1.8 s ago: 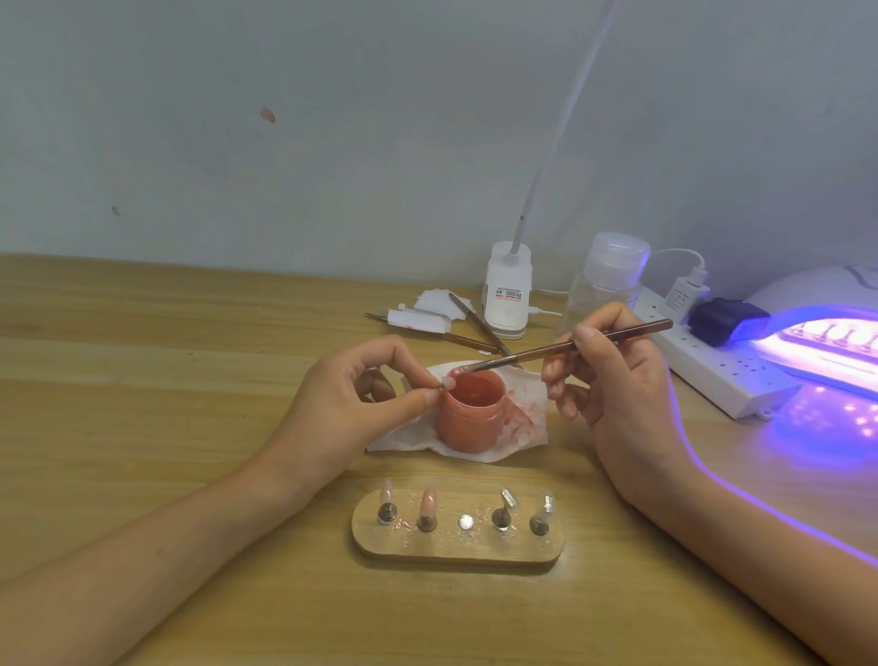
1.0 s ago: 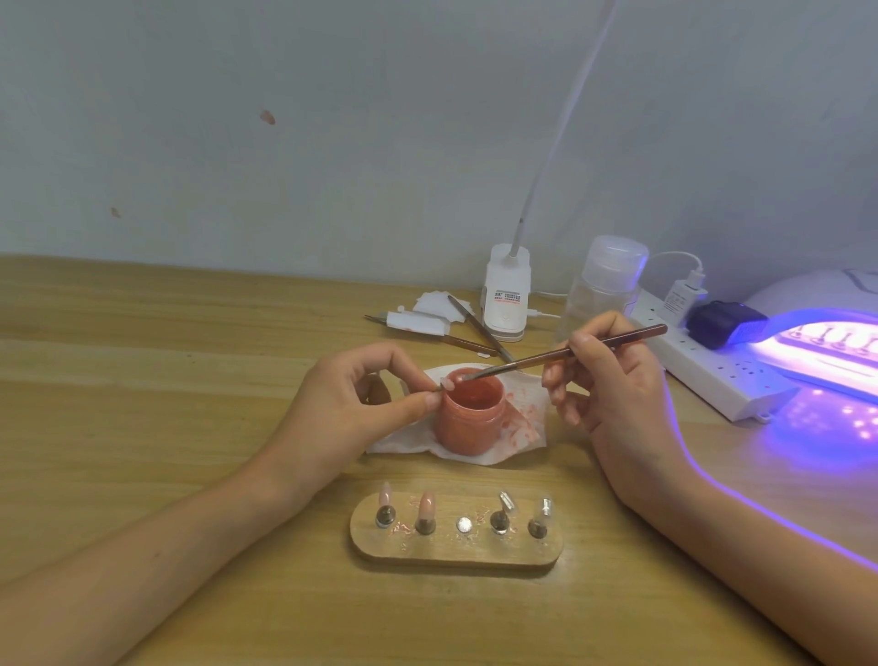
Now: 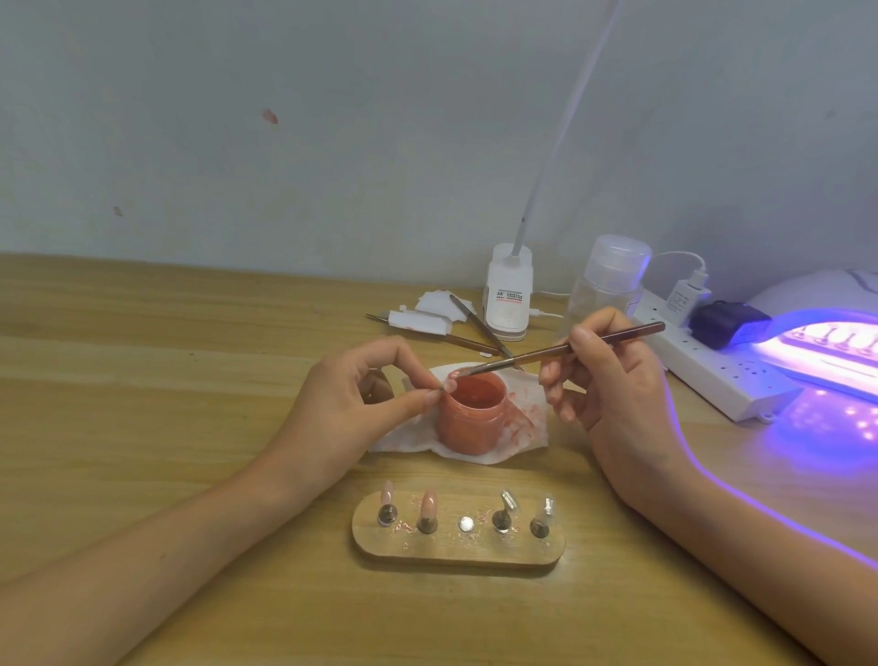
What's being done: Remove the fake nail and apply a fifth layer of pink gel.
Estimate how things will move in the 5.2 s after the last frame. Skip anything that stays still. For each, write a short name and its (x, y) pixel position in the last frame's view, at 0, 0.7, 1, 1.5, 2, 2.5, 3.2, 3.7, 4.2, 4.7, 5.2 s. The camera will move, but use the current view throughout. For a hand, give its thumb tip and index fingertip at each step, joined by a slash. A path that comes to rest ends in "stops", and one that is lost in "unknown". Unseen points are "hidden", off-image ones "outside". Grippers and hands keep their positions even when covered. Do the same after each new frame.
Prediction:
brown-handled nail brush: (560, 349) (557, 353) (559, 353) (561, 350) (562, 352) (557, 355) (563, 358) (559, 355) (615, 356) (622, 364) (625, 357)
fake nail on metal holder: (449, 386) (449, 386) (449, 385) (450, 386) (449, 388) (447, 386) (451, 387) (450, 386) (449, 387) (449, 387) (432, 368)
left hand: (449, 397)/(432, 393) (443, 397)/(432, 396) (444, 395)/(432, 394) (448, 397)/(433, 395) (448, 397)/(433, 395) (441, 399)/(433, 398) (442, 402)/(431, 401) (447, 400)/(433, 398) (448, 402)/(434, 401) (445, 403)/(434, 402) (430, 383)/(427, 380)
right hand: (566, 324)/(575, 347) (559, 329)/(568, 350) (561, 328)/(568, 348) (567, 325)/(572, 347) (568, 329)/(575, 348) (564, 331)/(570, 349) (567, 333)/(573, 352) (568, 332)/(573, 352) (619, 332)/(632, 350) (617, 359)/(622, 353) (636, 348)/(640, 349)

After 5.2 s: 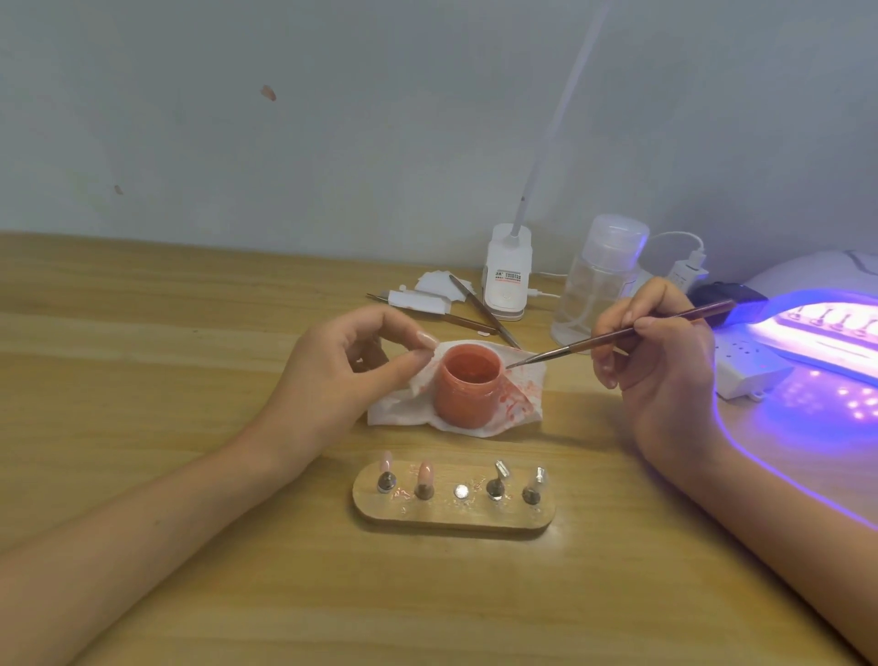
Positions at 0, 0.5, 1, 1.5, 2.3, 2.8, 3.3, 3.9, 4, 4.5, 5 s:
brown-handled nail brush: (619, 335) (608, 336) (606, 337) (606, 334) (547, 313) (570, 324) (570, 328) (550, 334) (547, 337) (557, 332) (555, 335)
fake nail on metal holder: (428, 342) (483, 473) (465, 482) (440, 490) stops
fake nail on metal holder: (498, 479) (498, 479) (498, 479) (498, 479) (480, 500) (420, 317) (436, 355) (443, 364) stops
oval wooden nail display stand: (454, 500) (454, 500) (454, 500) (453, 508) (429, 504) stops
left hand: (428, 359)/(425, 356) (499, 492)/(485, 483) (464, 496)/(466, 493) (473, 547)/(482, 468) (493, 506)/(489, 492) (438, 344)/(427, 331) (438, 369)/(433, 361) (434, 377)/(429, 371) (436, 376)/(428, 371) stops
right hand: (630, 326)/(633, 327) (614, 323)/(617, 316) (614, 322)/(615, 317) (615, 317)/(617, 318) (530, 295)/(549, 312) (572, 299)/(583, 317) (583, 309)/(587, 327) (569, 314)/(570, 329) (564, 316)/(565, 332) (569, 312)/(574, 331) (564, 311)/(571, 330)

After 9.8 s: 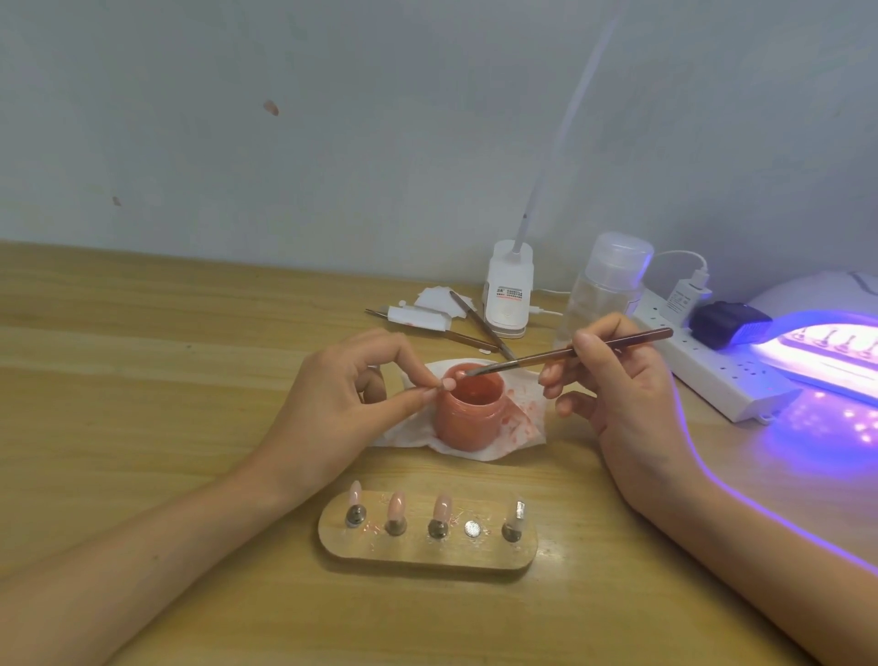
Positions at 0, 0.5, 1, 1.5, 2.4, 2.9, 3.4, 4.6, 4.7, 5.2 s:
brown-handled nail brush: (565, 353) (558, 357) (557, 356) (566, 351) (569, 352) (565, 360) (621, 341) (559, 360) stops
right hand: (578, 330)/(578, 348) (570, 334)/(567, 349) (570, 329)/(570, 350) (578, 326)/(581, 345) (583, 330)/(575, 343) (571, 334)/(567, 347) (631, 320)/(632, 330) (574, 333)/(570, 355) stops

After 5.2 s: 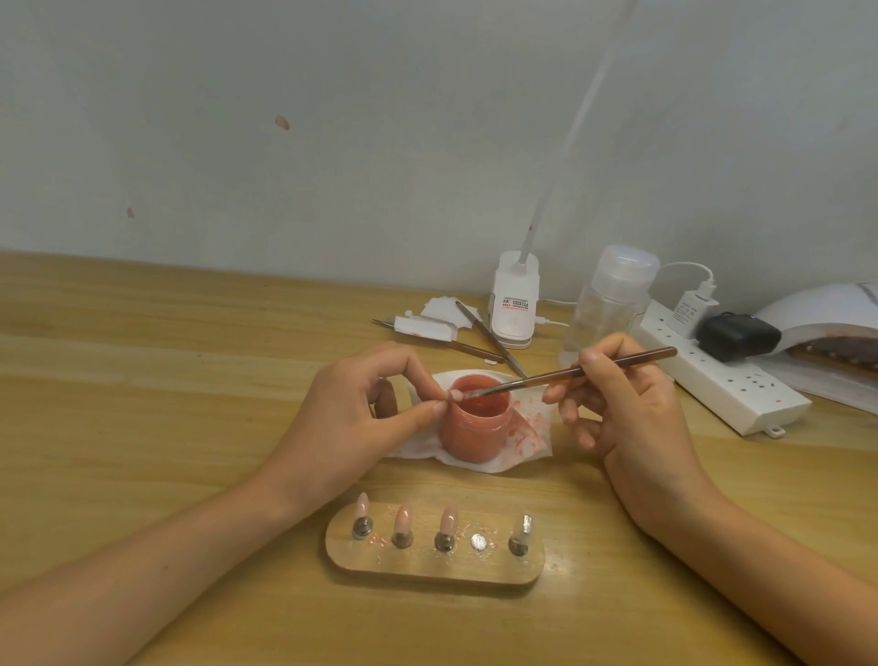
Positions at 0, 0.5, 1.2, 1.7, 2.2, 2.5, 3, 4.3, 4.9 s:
brown-handled nail brush: (569, 372) (560, 372) (573, 371) (613, 365) (651, 374) (638, 366) (624, 372) (625, 355) (562, 351)
fake nail on metal holder: (454, 395) (455, 398) (453, 397) (453, 396) (453, 395) (440, 384) (504, 547) hidden (480, 532)
fake nail on metal holder: (521, 536) (521, 536) (521, 536) (521, 536) (521, 536) (521, 536) (521, 536) (544, 499) (445, 340)
left hand: (445, 411)/(437, 410) (447, 411)/(439, 406) (445, 412)/(437, 409) (444, 410)/(436, 410) (443, 411)/(436, 409) (441, 397)/(435, 394) (522, 563)/(518, 549) (542, 514)/(541, 499) (450, 359)/(438, 351)
right hand: (585, 344)/(580, 366) (578, 348)/(572, 368) (591, 343)/(585, 363) (619, 335)/(623, 362) (644, 349)/(649, 356) (646, 350)/(644, 358) (636, 350)/(630, 358) (637, 336)/(634, 348) (542, 332)/(548, 355)

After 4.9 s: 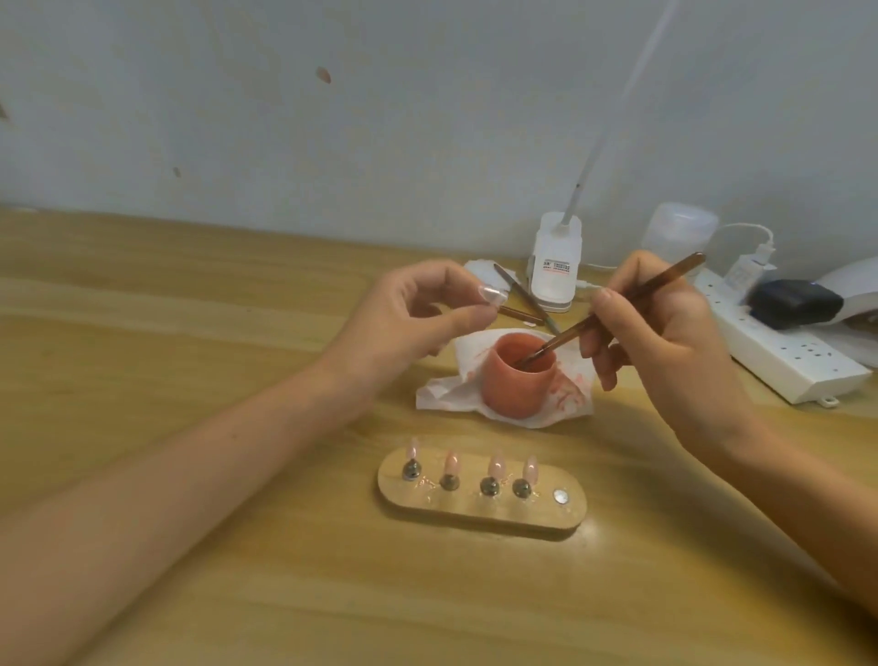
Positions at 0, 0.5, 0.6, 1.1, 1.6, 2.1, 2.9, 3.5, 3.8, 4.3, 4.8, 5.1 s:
brown-handled nail brush: (612, 309) (634, 322) (635, 322) (610, 324) (613, 322) (616, 318) (625, 322) (622, 323) (622, 323) (628, 327) (611, 326) (610, 324)
fake nail on metal holder: (491, 297) (496, 339) (495, 340) (495, 350) stops
left hand: (498, 314)/(486, 306) (494, 353)/(486, 342) (494, 352)/(479, 347) (489, 357)/(483, 350) (493, 361)/(480, 357) (496, 360)/(478, 355) (502, 364)/(485, 355) (501, 364)/(485, 359) (499, 366)/(483, 358) (491, 360)/(478, 358) stops
right hand: (591, 289)/(596, 313) (651, 290)/(647, 316) (650, 293)/(647, 320) (631, 300)/(623, 321) (633, 298)/(626, 319) (639, 295)/(626, 317) (645, 298)/(631, 320) (644, 299)/(632, 320) (641, 297)/(632, 318) (641, 298)/(640, 320) (628, 297)/(623, 322) (629, 296)/(620, 319)

